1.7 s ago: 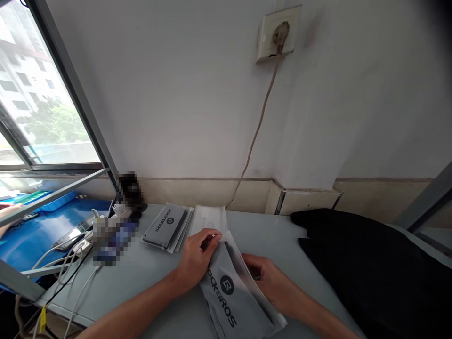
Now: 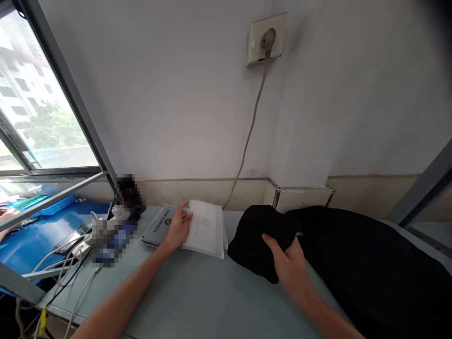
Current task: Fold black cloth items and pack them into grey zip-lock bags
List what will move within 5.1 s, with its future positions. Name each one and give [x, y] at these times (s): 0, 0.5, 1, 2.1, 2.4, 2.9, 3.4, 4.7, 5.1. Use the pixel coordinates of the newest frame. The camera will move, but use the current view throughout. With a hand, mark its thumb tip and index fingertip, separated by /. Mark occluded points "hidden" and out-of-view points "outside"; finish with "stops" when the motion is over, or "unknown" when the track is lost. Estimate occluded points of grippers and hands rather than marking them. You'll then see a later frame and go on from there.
black cloth balaclava: [263, 241] [257, 248] [254, 254] [253, 300] [241, 292] [239, 276] [243, 282] [269, 291] [265, 253]
left hand: [192, 210]/[189, 203] [200, 223]/[197, 214] [216, 243]/[220, 229] [208, 237]/[210, 226] [208, 237]/[208, 227] [213, 235]/[218, 227] [213, 237]/[222, 226] [222, 253]/[228, 252] [214, 234]/[219, 224]
right hand: [262, 232]/[267, 217] [258, 234]/[257, 218] [253, 236]/[250, 228] [257, 302]/[238, 286] [241, 288]/[226, 270] [236, 279]/[232, 260] [239, 262]/[237, 272] [261, 228]/[268, 237] [279, 217]/[285, 214]

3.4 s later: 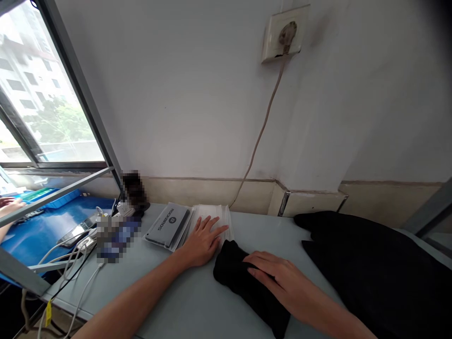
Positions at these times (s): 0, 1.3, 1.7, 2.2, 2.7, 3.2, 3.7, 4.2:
black cloth balaclava: [251, 285] [278, 296] [272, 256] [274, 261] [281, 283] [301, 294] [299, 297] [295, 298]
left hand: [217, 238]/[227, 227] [228, 254]/[234, 254] [220, 234]/[225, 224] [237, 266]/[239, 260] [241, 271]/[239, 270] [249, 291]/[234, 287] [249, 305]/[262, 288] [237, 317]/[247, 319]
right hand: [248, 265]/[244, 275] [271, 231]/[277, 240] [289, 220]/[294, 218] [293, 258]/[286, 258] unknown

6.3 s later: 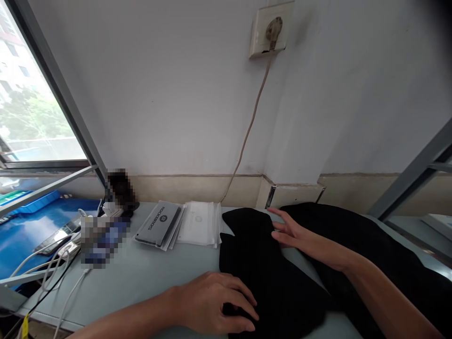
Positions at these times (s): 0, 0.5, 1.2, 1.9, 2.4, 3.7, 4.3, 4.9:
black cloth balaclava: [268, 275] [264, 271] [275, 275] [339, 276] [373, 277] [350, 257] stops
left hand: [257, 336]/[266, 325] [251, 315]/[257, 316] [245, 296]/[250, 296] [207, 237]/[208, 228] [208, 237]/[209, 228] [211, 240]/[211, 229] [169, 209]/[164, 205] [159, 209]/[157, 207]
right hand: [273, 229]/[268, 210] [276, 227]/[266, 217] [278, 253]/[267, 231] unknown

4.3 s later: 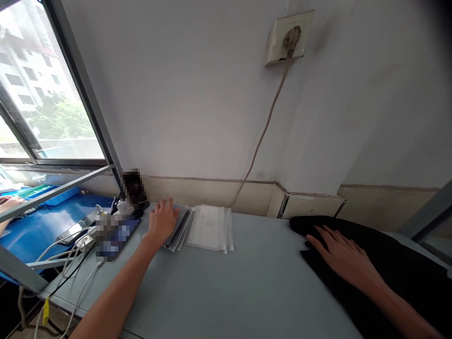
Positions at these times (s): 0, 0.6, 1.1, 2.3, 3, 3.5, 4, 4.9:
frosted ROCKBROS zip-lock bag: [170, 227] [169, 226] [239, 263] [217, 263] [240, 286] [242, 266] [222, 226] [217, 225]
black cloth balaclava: hidden hidden hidden hidden hidden hidden [275, 227] [269, 247]
left hand: [178, 210]/[174, 205] [170, 208]/[168, 207] [229, 244]/[226, 228] [203, 214]/[199, 226] [220, 232]/[221, 245] [209, 221]/[201, 209] [201, 210]/[202, 225] [211, 223]/[209, 212]
right hand: [311, 238]/[315, 228] [312, 236]/[315, 227] [257, 233]/[258, 245] [241, 254]/[252, 271] [233, 268]/[228, 262] [239, 263]/[229, 254] [281, 228]/[278, 216] [275, 232]/[275, 230]

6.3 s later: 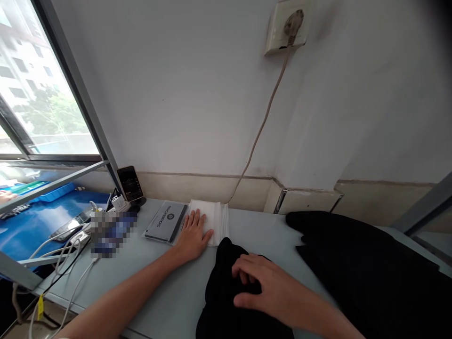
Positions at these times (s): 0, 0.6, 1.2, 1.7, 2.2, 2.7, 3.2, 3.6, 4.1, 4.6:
black cloth balaclava: [237, 294] [244, 285] [241, 282] [268, 280] [262, 253] [261, 252] [258, 249] [256, 266] [262, 235] [258, 235]
left hand: [211, 230]/[205, 215] [211, 229]/[206, 215] [228, 251]/[233, 242] [238, 281]/[240, 271] [244, 312]/[218, 301] [237, 277]/[242, 268] [228, 272]/[236, 258] [232, 248]/[232, 244] [230, 211]/[234, 208] [219, 206]/[224, 205]
right hand: [234, 300]/[237, 286] [268, 225]/[263, 228] [254, 243]/[253, 247] [274, 225]/[266, 215] [279, 212]/[280, 209] [267, 236]/[276, 240] [255, 274]/[256, 259] [263, 249]/[269, 253] [289, 217]/[283, 217] [290, 231]/[288, 224]

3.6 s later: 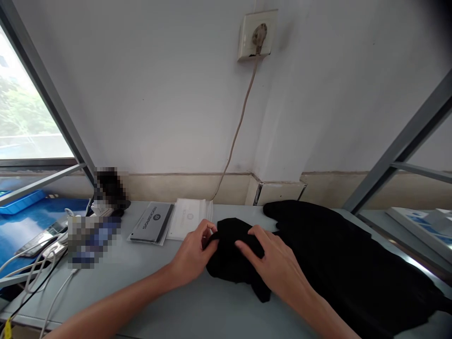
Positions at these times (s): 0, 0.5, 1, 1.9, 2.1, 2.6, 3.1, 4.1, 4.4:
black cloth balaclava: [237, 254] [242, 226] [240, 227] [241, 259] [239, 258] [236, 264] [242, 260] [246, 257] [246, 256]
left hand: [216, 241]/[216, 238] [213, 206]/[217, 204] [203, 203]/[208, 202] [219, 253]/[223, 249] [217, 239]/[222, 232] [230, 215]/[227, 203] [225, 219]/[222, 208] [198, 223]/[200, 214] [198, 225]/[201, 219]
right hand: [243, 239]/[249, 242] [264, 208]/[259, 208] [267, 220]/[265, 214] [256, 215]/[262, 222] [244, 216]/[247, 214] [244, 221]/[237, 212] [253, 213]/[248, 209] [255, 220]/[257, 224] [256, 230]/[255, 218]

